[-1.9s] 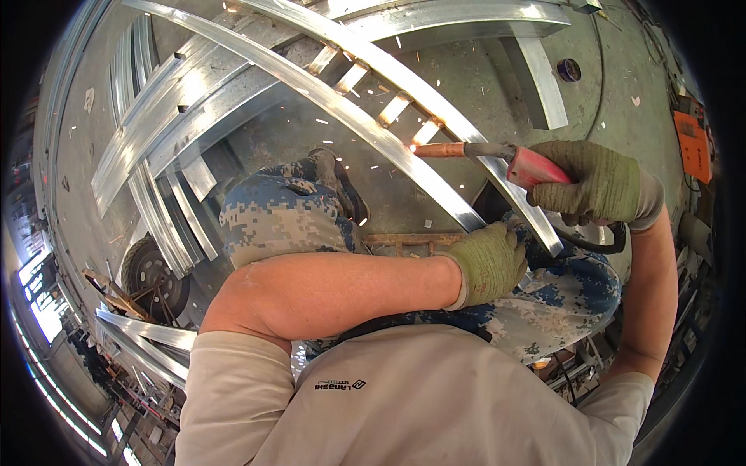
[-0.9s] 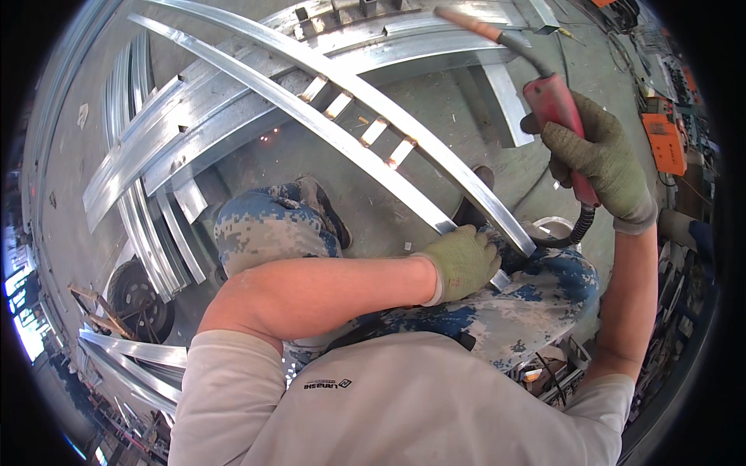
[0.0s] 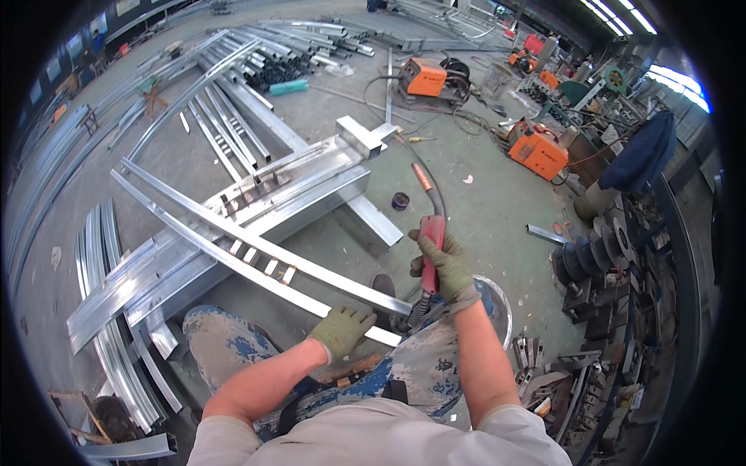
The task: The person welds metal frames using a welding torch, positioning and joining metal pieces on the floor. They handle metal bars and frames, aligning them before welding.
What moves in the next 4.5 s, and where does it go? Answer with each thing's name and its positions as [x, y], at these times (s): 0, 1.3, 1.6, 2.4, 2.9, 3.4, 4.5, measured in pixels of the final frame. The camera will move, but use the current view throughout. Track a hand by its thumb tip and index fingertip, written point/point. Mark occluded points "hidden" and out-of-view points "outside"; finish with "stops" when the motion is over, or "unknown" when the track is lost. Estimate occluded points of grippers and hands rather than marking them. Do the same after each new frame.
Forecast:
red-handled welding torch: [432, 233] [420, 236] [423, 243] [429, 218] [407, 219] [391, 229] [367, 257]
left hand: [361, 338]/[372, 317] [483, 437]/[533, 394] [487, 419]/[538, 385] [329, 364]/[326, 363] [356, 386]/[354, 382] [369, 394]/[366, 393] [303, 303]/[305, 303]
right hand: [422, 237]/[419, 229] [408, 244]/[412, 234] [406, 247]/[411, 237] [415, 224]/[417, 218] [396, 227]/[398, 221] [383, 240]/[382, 232] [361, 274]/[360, 264]

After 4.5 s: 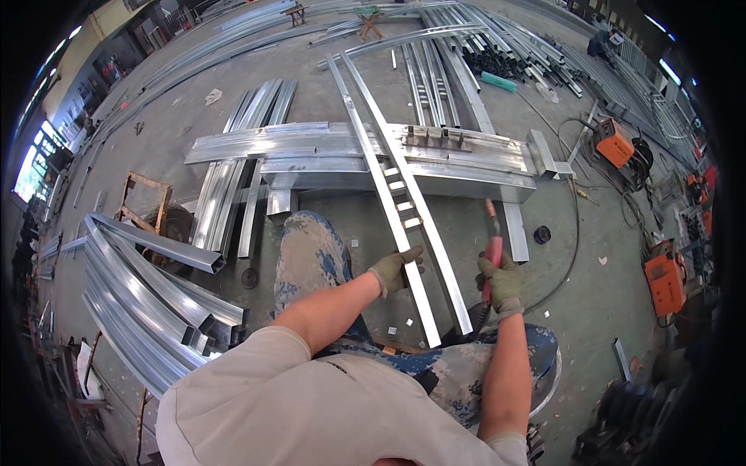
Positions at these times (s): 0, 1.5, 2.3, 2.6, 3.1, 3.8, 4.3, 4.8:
red-handled welding torch: [494, 249] [451, 254] [458, 254] [459, 258] [459, 262] [486, 257] [453, 268] [498, 258]
ladder-like metal frame with four short rungs: [396, 186] [404, 178] [414, 194] [414, 170] [413, 177] [417, 176] [410, 199] [410, 189]
left hand: [419, 249]/[417, 253] [425, 230]/[403, 238] [432, 233]/[424, 241] [421, 228]/[419, 243] [421, 250]/[433, 254] [443, 252]/[441, 253] [422, 263]/[418, 263] [429, 262]/[420, 267]
right hand: [480, 258]/[484, 251] [442, 269]/[445, 253] [445, 269]/[463, 244] [442, 274]/[460, 250] [444, 276]/[462, 251] [469, 269]/[482, 250] [440, 282]/[453, 258] [484, 269]/[491, 254]

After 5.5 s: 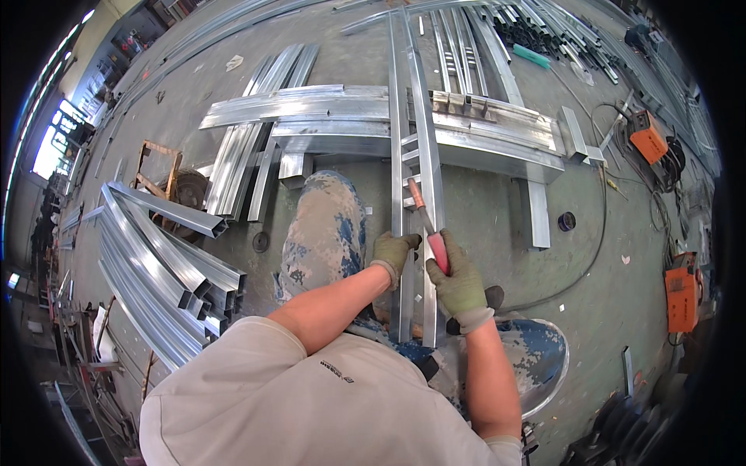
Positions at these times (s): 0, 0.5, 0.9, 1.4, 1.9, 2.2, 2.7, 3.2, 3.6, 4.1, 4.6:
red-handled welding torch: [437, 246] [469, 235] [474, 224] [591, 202] [493, 173] [471, 173] [459, 167] [455, 162] stops
ladder-like metal frame with four short rungs: [411, 157] [417, 154] [417, 151] [419, 151] [425, 149] [425, 151] [429, 161] stops
left hand: [417, 236]/[407, 238] [428, 235]/[417, 237] [430, 228]/[413, 229] [441, 222]/[421, 229] [441, 234]/[420, 241] [464, 240]/[451, 231] [457, 273]/[474, 246] [460, 282]/[475, 250] stops
right hand: [432, 262]/[447, 229] [457, 250]/[473, 225] [462, 237]/[471, 220] [588, 208]/[583, 198] [493, 178]/[487, 178] [471, 173]/[468, 179] [457, 169]/[457, 178] [455, 163]/[453, 174] stops

